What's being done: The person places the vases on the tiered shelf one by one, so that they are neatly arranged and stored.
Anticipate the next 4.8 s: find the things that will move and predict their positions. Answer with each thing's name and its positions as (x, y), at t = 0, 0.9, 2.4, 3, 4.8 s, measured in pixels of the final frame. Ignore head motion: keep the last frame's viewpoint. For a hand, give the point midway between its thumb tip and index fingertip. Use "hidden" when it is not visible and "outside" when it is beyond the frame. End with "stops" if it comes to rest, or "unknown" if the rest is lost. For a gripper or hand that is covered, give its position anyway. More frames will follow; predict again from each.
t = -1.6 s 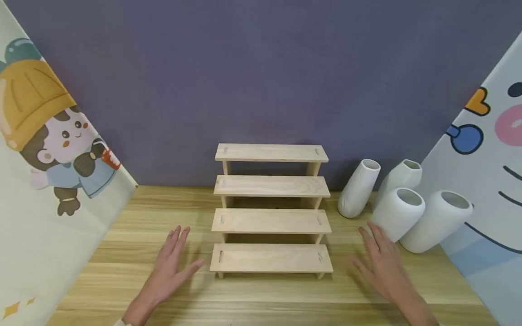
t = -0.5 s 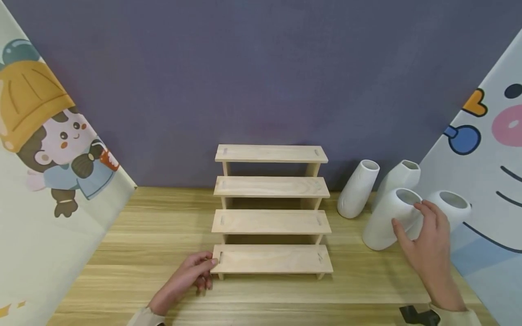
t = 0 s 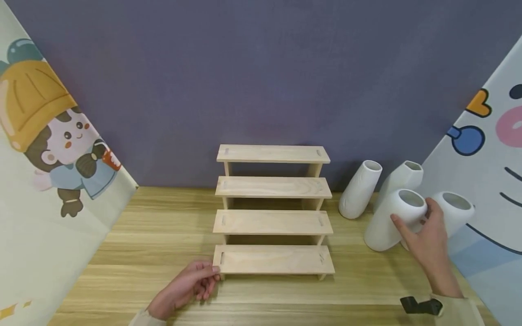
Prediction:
white rounded ceramic vase: (394, 219) (394, 219) (396, 220) (396, 221) (366, 228)
right hand: (417, 207) (410, 204) (413, 203) (414, 203) (381, 210)

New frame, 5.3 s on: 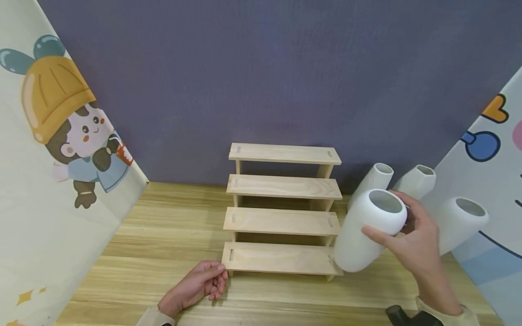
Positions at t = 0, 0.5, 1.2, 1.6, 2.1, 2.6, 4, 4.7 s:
white rounded ceramic vase: (369, 231) (357, 229) (342, 229) (333, 230) (323, 229) (312, 228) (282, 227) (269, 228)
right hand: (382, 213) (369, 212) (352, 212) (343, 212) (332, 212) (319, 212) (284, 211) (270, 211)

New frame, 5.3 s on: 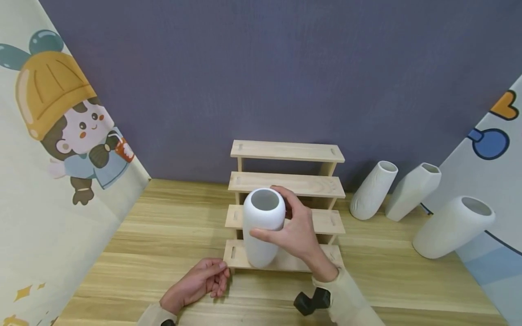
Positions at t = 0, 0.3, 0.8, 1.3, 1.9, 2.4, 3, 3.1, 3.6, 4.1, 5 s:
white rounded ceramic vase: (263, 228) (258, 228) (252, 228) stops
right hand: (263, 211) (257, 211) (251, 214) (249, 213) (249, 216) (250, 216) (252, 216) (253, 217) (264, 215) (282, 212) (321, 207)

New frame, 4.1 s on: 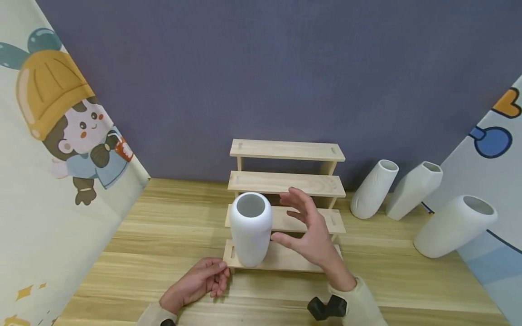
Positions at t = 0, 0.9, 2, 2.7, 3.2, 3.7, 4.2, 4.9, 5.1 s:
right hand: (282, 212) (321, 207) (357, 209) (371, 210) (383, 211) (391, 211) (400, 212) (414, 213) (421, 214)

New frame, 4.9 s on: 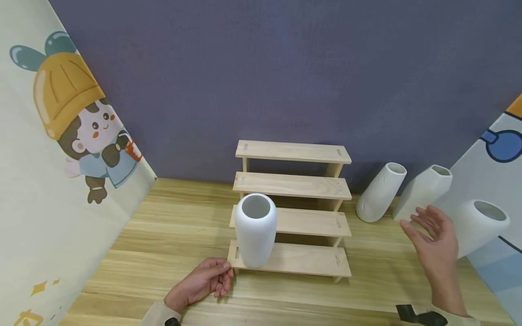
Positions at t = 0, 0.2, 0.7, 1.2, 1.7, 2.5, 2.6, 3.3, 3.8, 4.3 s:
white rounded ceramic vase: (472, 228) (472, 228) (472, 228) (472, 228) (472, 228) (472, 228) (472, 228) (472, 228) (460, 229) (462, 230)
right hand: (421, 216) (429, 219) (450, 223) (464, 227) (476, 229) (505, 234) (502, 232) (498, 221) (497, 219) (494, 216)

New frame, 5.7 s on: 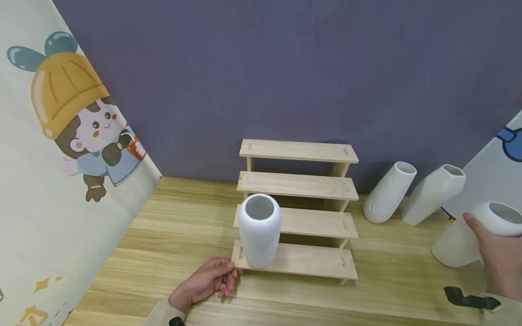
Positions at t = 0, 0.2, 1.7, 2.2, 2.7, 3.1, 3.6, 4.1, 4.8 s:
white rounded ceramic vase: (477, 234) (477, 233) (474, 238) (469, 238) (465, 239) (461, 239) (459, 242) (456, 247) (452, 252)
right hand: (514, 218) (512, 217) (501, 217) (491, 219) (488, 218) (481, 218) (474, 221) (470, 226) (464, 233)

